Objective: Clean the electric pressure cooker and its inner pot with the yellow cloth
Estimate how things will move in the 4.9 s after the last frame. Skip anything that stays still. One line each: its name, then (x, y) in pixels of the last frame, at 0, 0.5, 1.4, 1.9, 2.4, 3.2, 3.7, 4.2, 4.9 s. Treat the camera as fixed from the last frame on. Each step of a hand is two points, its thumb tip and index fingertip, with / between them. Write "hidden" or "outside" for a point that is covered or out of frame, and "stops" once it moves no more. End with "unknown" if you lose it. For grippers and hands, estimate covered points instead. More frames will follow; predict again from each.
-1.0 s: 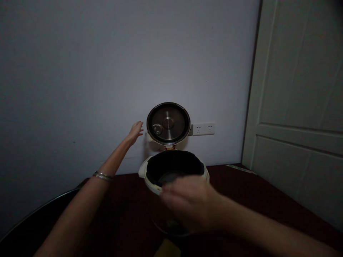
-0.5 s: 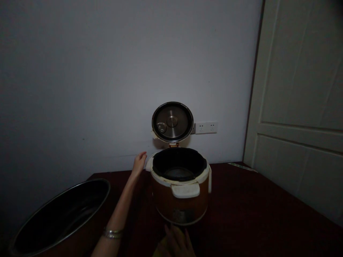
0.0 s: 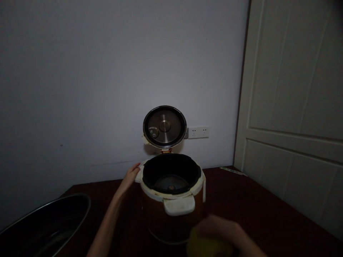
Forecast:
yellow and black cloth: (182, 191) (192, 149) (196, 165) (199, 179) (203, 177) (145, 165) (136, 171) (135, 167) (136, 172)

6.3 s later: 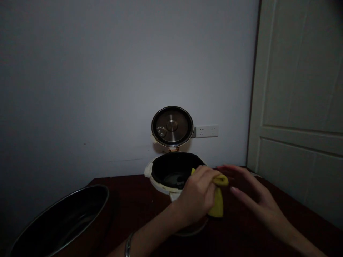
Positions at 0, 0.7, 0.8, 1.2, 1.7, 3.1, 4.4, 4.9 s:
yellow and black cloth: (216, 193) (187, 129) (182, 125) (167, 121) (166, 119) (166, 116) (164, 136) (167, 119)
left hand: (216, 183)/(223, 180) (146, 142)/(143, 137) (143, 144)/(140, 141) (150, 142)/(148, 138) (155, 142)/(153, 139) stops
right hand: (227, 189)/(221, 170) (187, 132)/(187, 122) (184, 127)/(181, 120) (171, 122)/(168, 119) (170, 123)/(168, 119) (168, 117)/(166, 117) (167, 137)/(164, 135) (170, 121)/(168, 118)

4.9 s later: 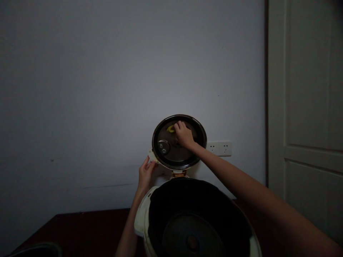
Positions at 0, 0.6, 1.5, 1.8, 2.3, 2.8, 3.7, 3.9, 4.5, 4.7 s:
yellow and black cloth: (172, 130) (172, 137) (162, 134) (168, 129) (185, 131) (182, 154) (183, 130) (175, 136) (170, 128) (163, 137)
right hand: (176, 132)/(174, 129) (176, 139)/(172, 136) (169, 145)/(160, 142) (176, 139)/(166, 135) (189, 140)/(182, 135) (183, 159)/(183, 160) (186, 135)/(183, 131) (179, 143)/(174, 138) (175, 132)/(169, 128) (165, 144)/(161, 143)

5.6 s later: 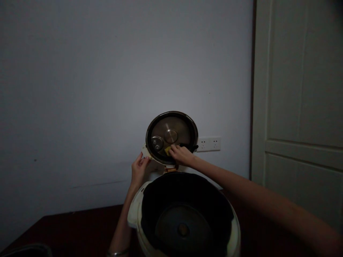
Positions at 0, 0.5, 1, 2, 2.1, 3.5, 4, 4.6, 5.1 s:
yellow and black cloth: (169, 150) (162, 152) (169, 122) (156, 133) (159, 129) (163, 133) (170, 134) (180, 136) (162, 152)
right hand: (175, 153)/(171, 151) (167, 155)/(164, 155) (173, 125)/(171, 123) (162, 136)/(159, 136) (164, 132)/(161, 131) (169, 137)/(166, 135) (172, 140)/(170, 138) (182, 139)/(180, 136) (167, 155)/(163, 154)

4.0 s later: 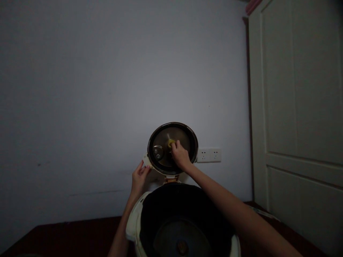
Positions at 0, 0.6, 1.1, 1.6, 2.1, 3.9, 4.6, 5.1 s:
yellow and black cloth: (171, 144) (181, 146) (162, 162) (177, 134) (160, 150) hidden (206, 171) (167, 171)
right hand: (173, 150)/(171, 147) (183, 149)/(181, 146) (168, 165)/(164, 164) (181, 139)/(177, 135) (167, 156)/(160, 153) (235, 242)/(226, 235) (209, 174)/(202, 164) (172, 175)/(169, 174)

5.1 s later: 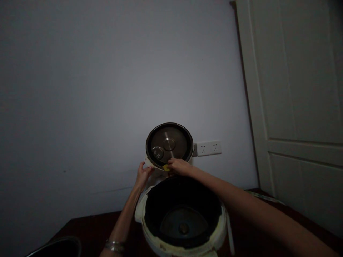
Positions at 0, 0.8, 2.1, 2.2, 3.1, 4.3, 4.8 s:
yellow and black cloth: (167, 168) (169, 169) (197, 137) (192, 126) (159, 164) (152, 150) (157, 134)
right hand: (171, 170)/(170, 170) (172, 168)/(170, 168) (190, 149)/(193, 151) (189, 142)/(192, 145) (164, 168)/(162, 168) (151, 147)/(149, 147) (158, 131)/(158, 129)

